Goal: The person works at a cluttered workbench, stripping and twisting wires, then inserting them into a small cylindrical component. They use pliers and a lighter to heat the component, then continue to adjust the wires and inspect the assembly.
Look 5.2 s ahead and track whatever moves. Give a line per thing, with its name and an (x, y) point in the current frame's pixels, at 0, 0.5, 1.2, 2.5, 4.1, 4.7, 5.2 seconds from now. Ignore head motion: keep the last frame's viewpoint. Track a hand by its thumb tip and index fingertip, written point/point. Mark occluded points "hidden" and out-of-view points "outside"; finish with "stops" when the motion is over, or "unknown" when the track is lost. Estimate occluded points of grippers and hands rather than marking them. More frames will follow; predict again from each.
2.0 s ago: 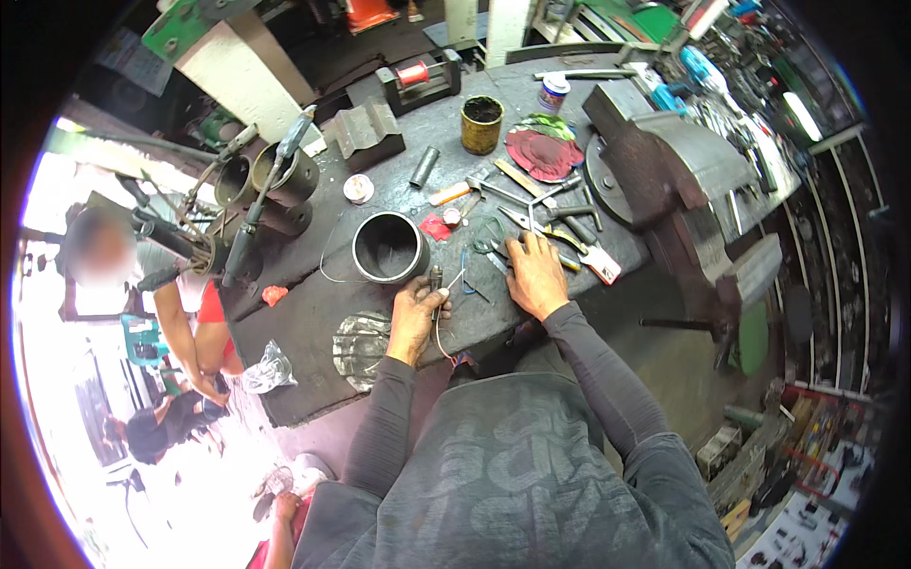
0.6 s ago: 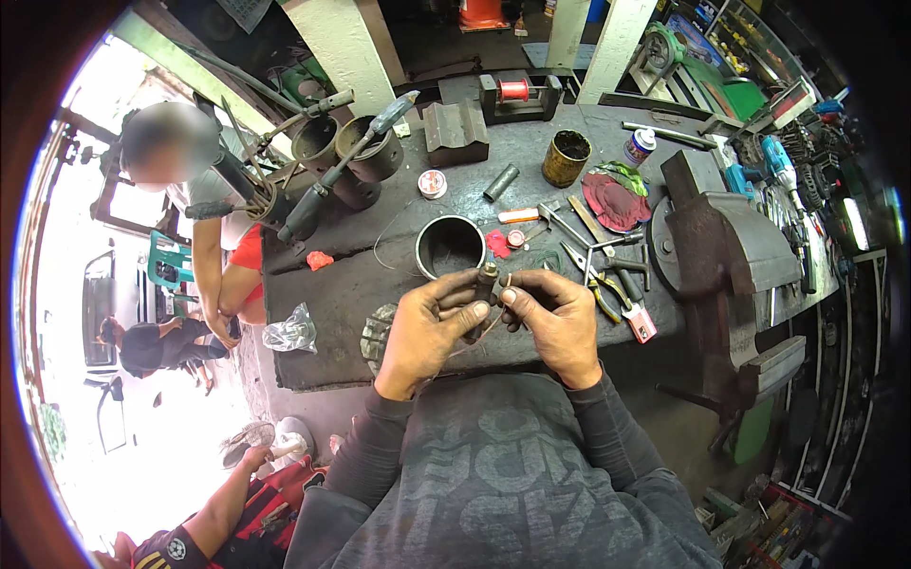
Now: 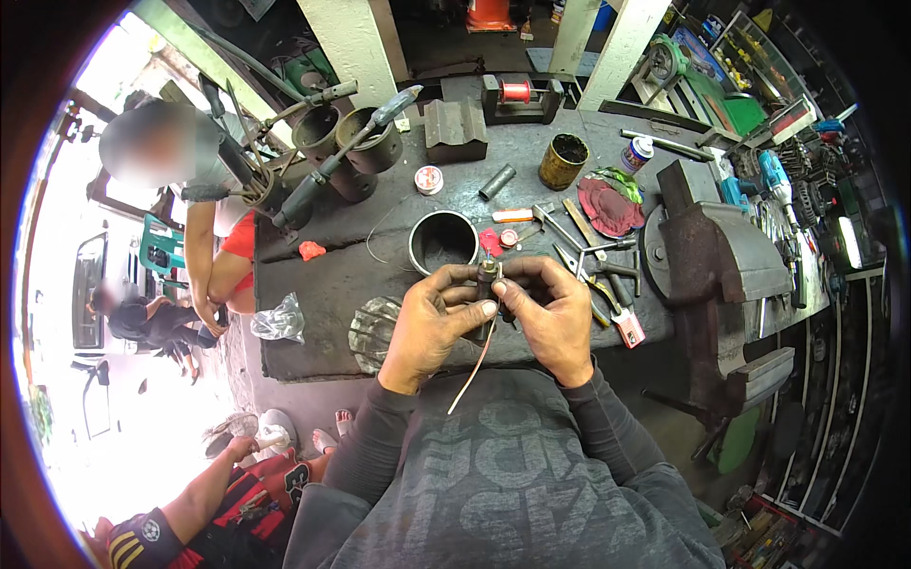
black cylindrical component with blue lead: (488, 276) (496, 288) (467, 297) (460, 306) stops
pink wire: (481, 354) (495, 372) (488, 304) stops
orange lighter: (512, 216) (512, 216) (512, 216) (521, 191) (583, 164) (489, 297) (522, 329)
large soldering iron: (339, 158) (339, 158) (339, 158) (339, 158) (339, 158) (359, 147) (370, 181)
round stained gray rag: (374, 334) (374, 334) (374, 334) (394, 331) (392, 331) (381, 327) (381, 327)
left hand: (492, 304)/(484, 273) (501, 319)/(491, 279) (466, 307)/(452, 290) (391, 341)/(385, 340) (385, 331)/(381, 327) (340, 192)/(320, 187) (373, 215)/(353, 233)
right hand: (500, 284)/(502, 275) (507, 302)/(513, 290) (524, 275)/(533, 268) (522, 198)/(527, 189) (604, 168)/(591, 147) (492, 303)/(483, 284) (519, 335)/(518, 315)

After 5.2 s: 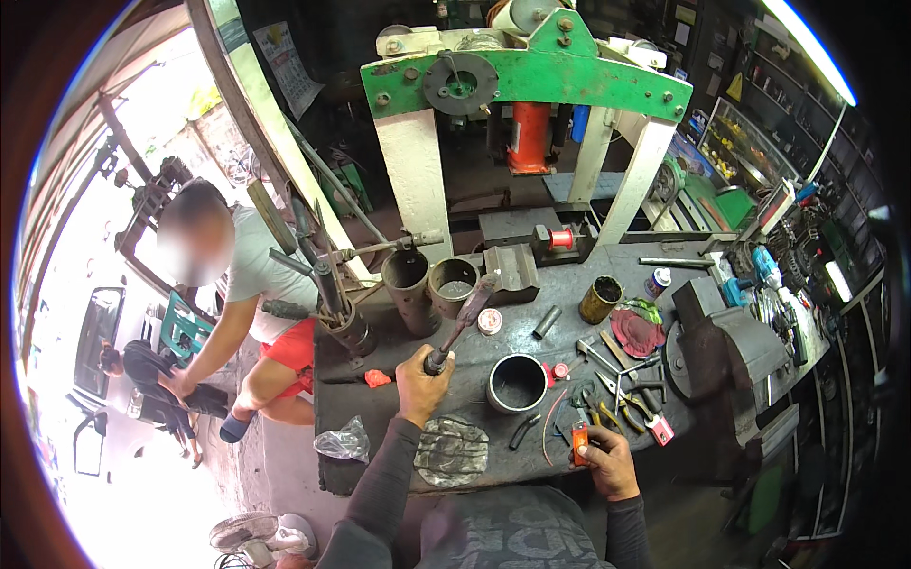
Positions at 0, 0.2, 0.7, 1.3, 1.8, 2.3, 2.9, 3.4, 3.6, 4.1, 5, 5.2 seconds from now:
orange lighter: (579, 444) (584, 425) (566, 424) (575, 389) (551, 369) (548, 378) (544, 377) (481, 243) (459, 231) (463, 223) (537, 336) (549, 354)
large soldering iron: (458, 327) (455, 303) (446, 285) (434, 304) stops
left hand: (451, 354)/(431, 368) (455, 349)/(436, 359) (455, 327)/(440, 330) (388, 260)/(372, 254) (375, 244)/(370, 245) (362, 245)/(354, 242) (355, 242)/(351, 246) (348, 245)/(344, 249) (350, 245)/(346, 248) stops
right hand: (580, 449)/(576, 433) (585, 432)/(579, 416) (569, 429)/(563, 415) (570, 393)/(569, 385) (542, 376)/(544, 370) (538, 385)/(537, 380) (531, 383)/(528, 377) (464, 250)/(496, 246) (451, 235)/(478, 228) (454, 230)/(485, 217) (488, 331)/(486, 330) (440, 323)/(433, 335)

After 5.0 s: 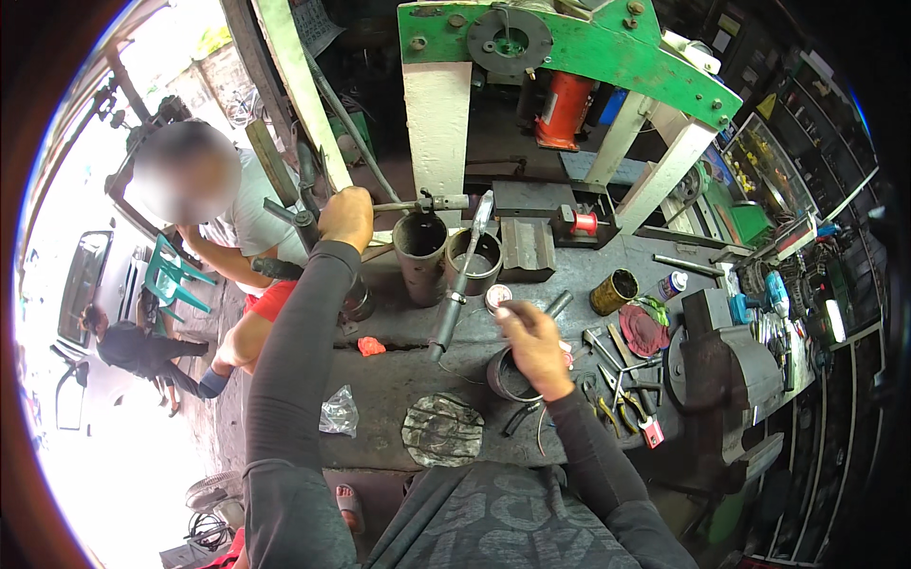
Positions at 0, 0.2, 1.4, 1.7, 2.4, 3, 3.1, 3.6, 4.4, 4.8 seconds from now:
orange lighter: (548, 321) (556, 341) (556, 341) (556, 341) (556, 341) (556, 341) (556, 341) (556, 341) (556, 341) hidden
blue and white spray can: (672, 284) (672, 284) (672, 284) (672, 284) (677, 331) (662, 445) (659, 453) (637, 487) (471, 562) hidden
red spray can cap: (565, 360) (565, 360) (565, 360) (565, 360) (598, 370) (626, 378) (645, 414) (629, 457) (444, 555) hidden
left hand: (357, 208)/(355, 206) (358, 207)/(357, 208) (347, 216)/(347, 209) (367, 205)/(359, 185) (565, 349)/(560, 341) (646, 371)/(643, 373) (670, 409)/(666, 409) (646, 461)/(654, 449) (476, 559)/(441, 548) outside
right hand: (502, 313)/(498, 310) (453, 299)/(442, 310) (576, 339)/(567, 332) (654, 310)/(671, 304) (671, 335)/(683, 321) (648, 451)/(675, 428) (644, 461)/(674, 439) (621, 491)/(652, 472) (466, 492)/(465, 470) (435, 447)/(435, 434)

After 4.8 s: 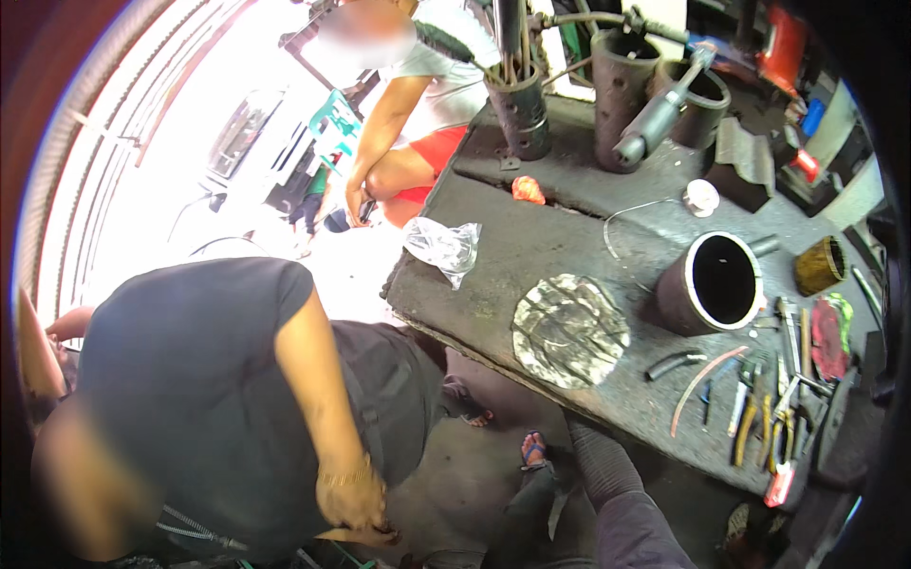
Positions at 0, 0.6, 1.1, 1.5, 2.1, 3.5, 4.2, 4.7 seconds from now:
left hand: outside/(427, 546) outside outside outside (282, 555)/(268, 561) unknown
right hand: (541, 375)/(549, 361) (543, 355)/(552, 344) (547, 351)/(555, 337) (508, 500)/(498, 480) (336, 557)/(310, 534) outside outside outside

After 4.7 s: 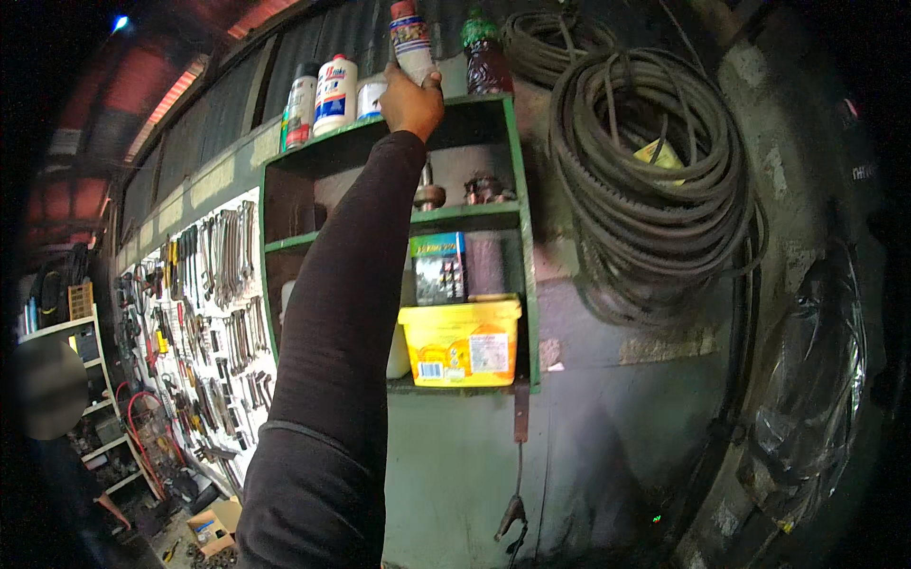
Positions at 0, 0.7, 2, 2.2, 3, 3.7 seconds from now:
blue and white spray can: (413, 47) (442, 68) (439, 70) (439, 70) hidden hidden
red spray can cap: (403, 10) (453, 44) (430, 37) hidden hidden hidden
left hand: (434, 76)/(391, 67) (454, 88)/(429, 81) (553, 508)/(564, 476) outside unknown

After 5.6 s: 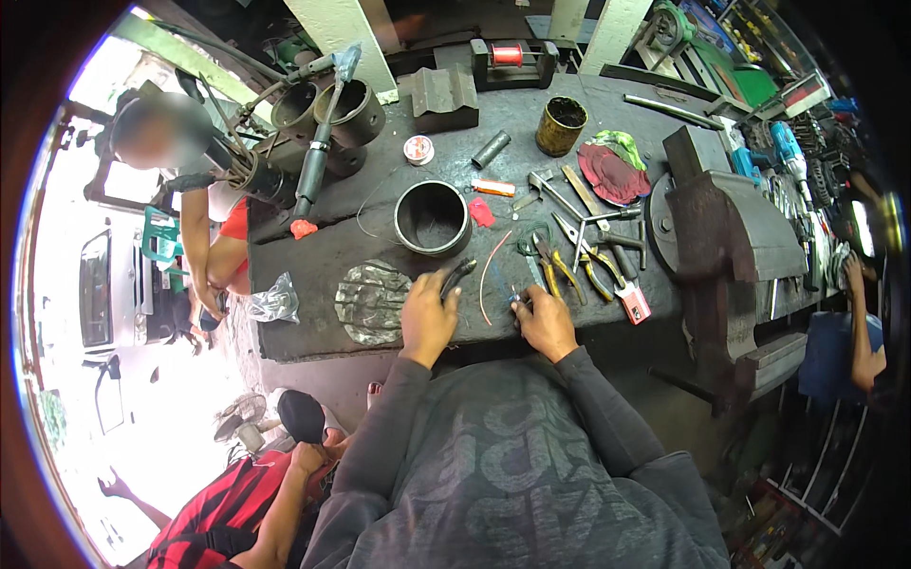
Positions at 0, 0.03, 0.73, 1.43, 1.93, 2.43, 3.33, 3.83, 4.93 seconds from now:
black cylindrical component with blue lead: (457, 276) (458, 274) (487, 305) (490, 322) (451, 279) stops
pink wire: (484, 273) (484, 273) (484, 273) (484, 273) (484, 273) (484, 273) (484, 273) (484, 273) (622, 199)
thin blue wire: hidden hidden hidden (540, 322) (549, 311) (528, 328) (459, 280) (439, 275) hidden
left hand: (459, 296)/(450, 274) (460, 288)/(450, 265) (476, 321)/(476, 293) (489, 339)/(490, 305) (449, 291)/(445, 272) (506, 351)/(510, 329) (484, 331)/(490, 323) (448, 319)/(451, 313) (448, 316)/(463, 303)
right hand: (515, 303)/(523, 300) (515, 302)/(525, 298) (505, 318)/(497, 284) (545, 331)/(544, 312) (553, 312)/(548, 301) (551, 352)/(545, 326) (497, 348)/(492, 330) (531, 301)/(531, 293) (638, 191)/(632, 173)

